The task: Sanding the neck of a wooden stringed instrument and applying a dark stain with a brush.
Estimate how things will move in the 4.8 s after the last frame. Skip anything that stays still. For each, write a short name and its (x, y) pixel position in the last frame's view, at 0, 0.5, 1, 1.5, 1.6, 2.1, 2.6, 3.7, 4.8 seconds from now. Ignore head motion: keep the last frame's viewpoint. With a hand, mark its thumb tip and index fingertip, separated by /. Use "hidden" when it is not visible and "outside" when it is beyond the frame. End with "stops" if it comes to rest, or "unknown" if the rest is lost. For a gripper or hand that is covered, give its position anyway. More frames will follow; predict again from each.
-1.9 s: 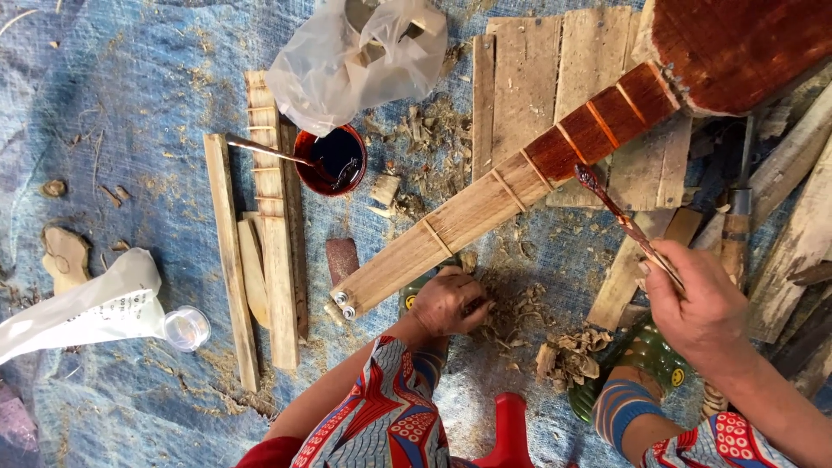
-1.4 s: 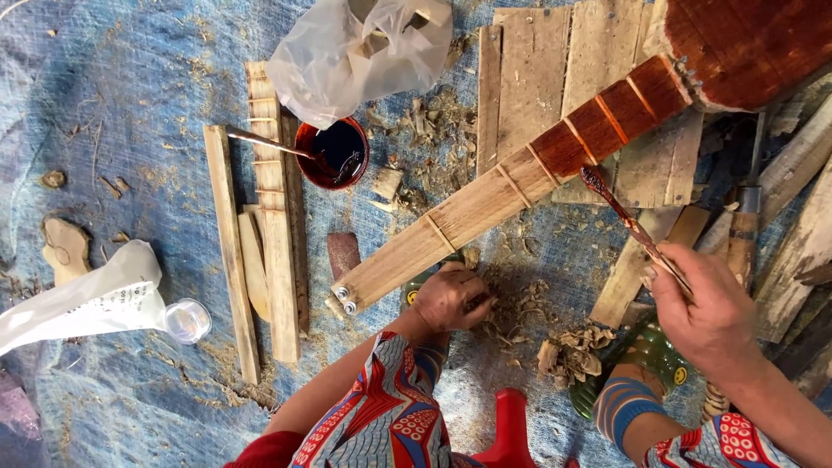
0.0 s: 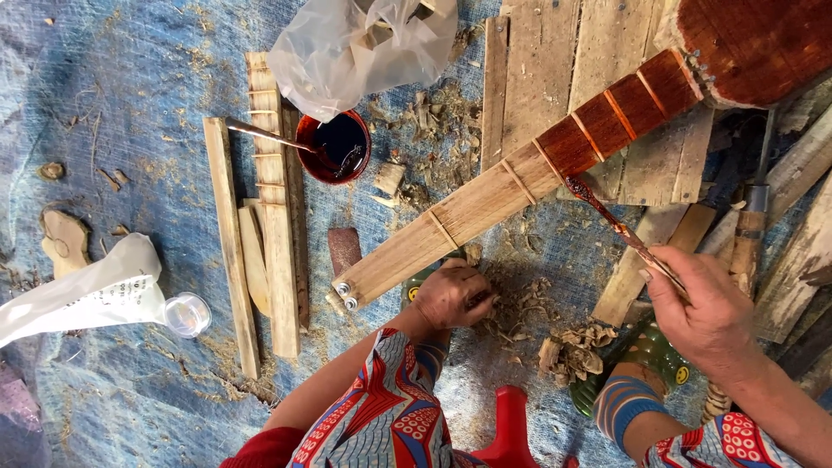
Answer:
stain-covered toothbrush: (628, 235) (643, 220) (614, 201) (626, 195) (622, 192) (644, 225) (655, 229) (652, 221) (641, 188)
right hand: (656, 275)/(657, 246) (672, 264)/(671, 233) (649, 239)/(644, 211) (662, 237)/(661, 209) (656, 230)/(654, 202) (672, 267)/(676, 238) (684, 273)/(691, 246) (676, 259)/(679, 232) (675, 233)/(670, 203)

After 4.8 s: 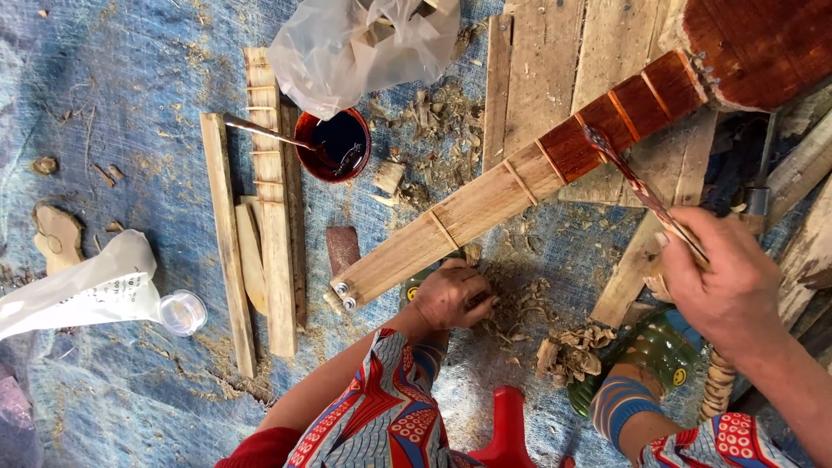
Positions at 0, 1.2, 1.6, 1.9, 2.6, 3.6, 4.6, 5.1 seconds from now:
stain-covered toothbrush: (645, 194) (676, 190) (664, 213) (659, 224) (613, 206) (616, 209) (622, 220) (634, 231)
right hand: (678, 239)/(673, 210) (696, 235)/(706, 208) (688, 258)/(699, 230) (688, 272)/(693, 243) (646, 243)/(645, 217) (651, 250)/(648, 222) (653, 260)/(649, 233) (664, 276)/(668, 243)

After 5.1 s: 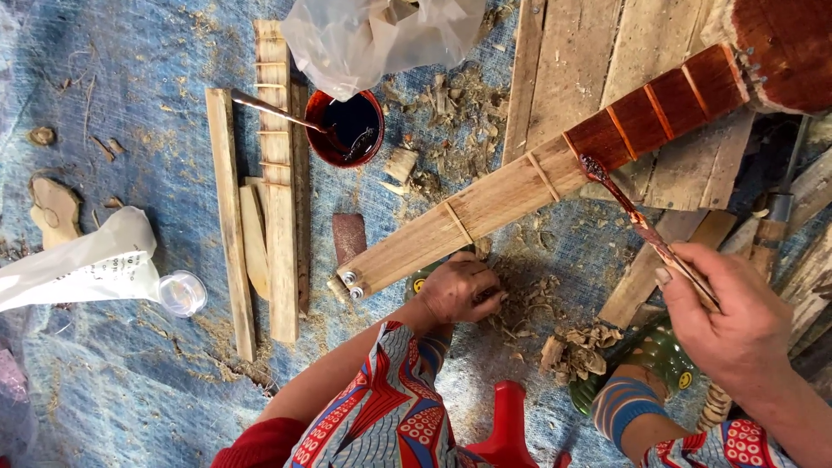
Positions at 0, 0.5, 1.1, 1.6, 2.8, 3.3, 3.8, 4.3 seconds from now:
stain-covered toothbrush: (646, 230) (649, 246) (702, 254) (582, 228) (408, 137) (388, 152) (388, 162) (375, 165)
left hand: (498, 295)/(493, 286) (499, 295)/(491, 290) (497, 296)/(491, 290) (503, 291)/(497, 282) (507, 289)/(510, 278) (500, 287)/(493, 283) stops
right hand: (674, 276)/(680, 243) (679, 296)/(687, 263) (728, 315)/(739, 280) (654, 284)/(633, 246) (433, 159)/(447, 154) (407, 169)/(427, 174) (401, 177)/(422, 178) (389, 178)/(407, 192)

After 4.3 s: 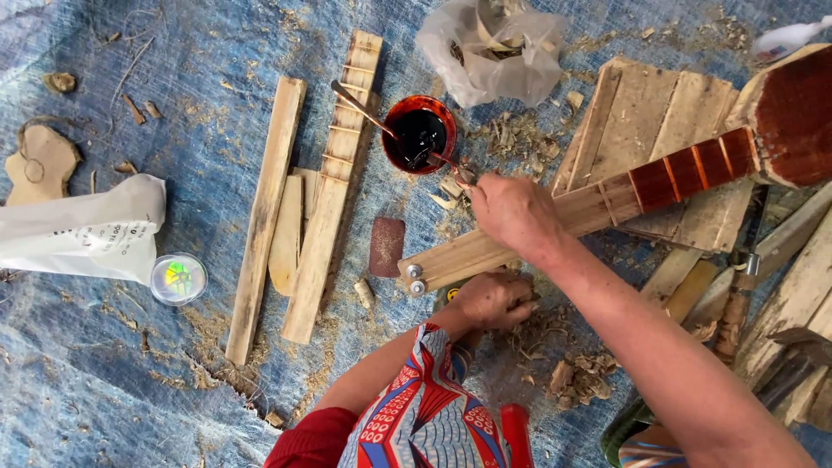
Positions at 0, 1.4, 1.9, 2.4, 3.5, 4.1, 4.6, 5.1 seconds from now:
stain-covered toothbrush: (463, 174) (660, 246) (643, 247) (642, 243) (655, 234) (647, 246) stops
right hand: (478, 187)/(481, 203) (678, 297)/(679, 276) (654, 287)/(663, 268) (652, 279)/(662, 261) (666, 267)/(675, 250) (655, 282)/(662, 266) (653, 282)/(662, 268) (653, 287)/(662, 273)

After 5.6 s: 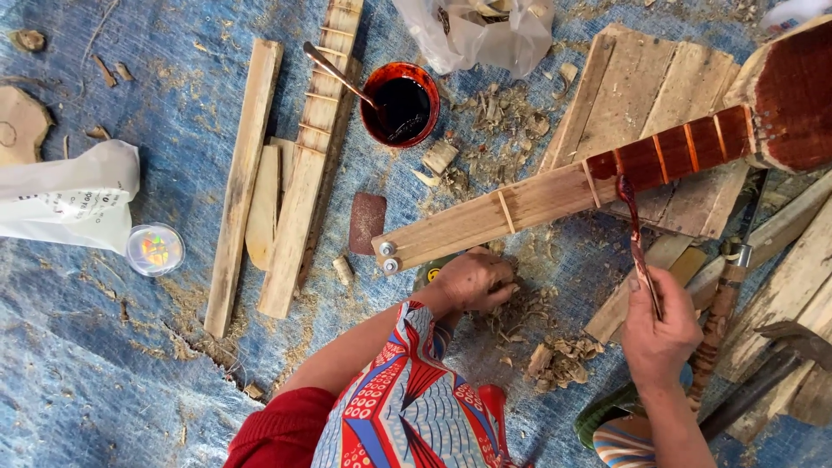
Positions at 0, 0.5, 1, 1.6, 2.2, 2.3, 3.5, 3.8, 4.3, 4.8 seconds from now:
stain-covered toothbrush: (637, 246) (627, 229) (631, 232) (641, 237) (644, 249) (641, 246) (647, 247) (651, 229) (651, 247) (647, 239)
wooden stringed instrument: (660, 159) (660, 159) (660, 159) (660, 159) (660, 159) (660, 159) (678, 149) stops
left hand: (507, 288)/(499, 286) (506, 286)/(499, 284) (508, 287)/(500, 283) (510, 288)/(504, 285) (496, 326)/(506, 303) (492, 340)/(508, 325) (400, 219)/(413, 227) (405, 216)/(416, 226) stops
right hand: (637, 283)/(648, 269) (633, 269)/(642, 250) (646, 269)/(652, 249) (646, 276)/(657, 257) (650, 287)/(660, 271) (646, 283)/(658, 267) (646, 289)/(659, 271) (649, 271)/(664, 251) (649, 288)/(660, 268) (654, 277)/(662, 257)

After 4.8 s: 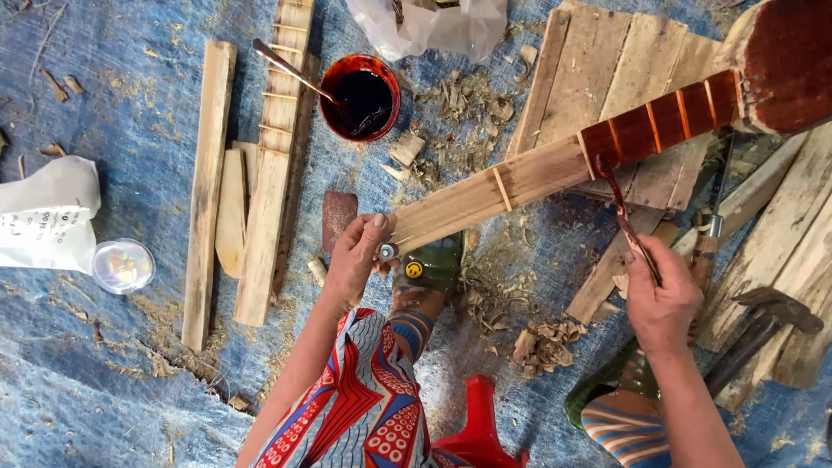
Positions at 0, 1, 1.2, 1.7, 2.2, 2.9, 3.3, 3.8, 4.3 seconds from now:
stain-covered toothbrush: (625, 221) (636, 225) (626, 234) (606, 223) (589, 207) (555, 222) (563, 213) (589, 212) (599, 216)
right hand: (635, 259)/(641, 238) (636, 265)/(646, 247) (632, 271)/(642, 252) (612, 264)/(621, 245) (600, 242)/(606, 227) (567, 253)/(569, 238) (572, 249)/(578, 233) (593, 249)/(605, 234) (597, 250)/(610, 235)

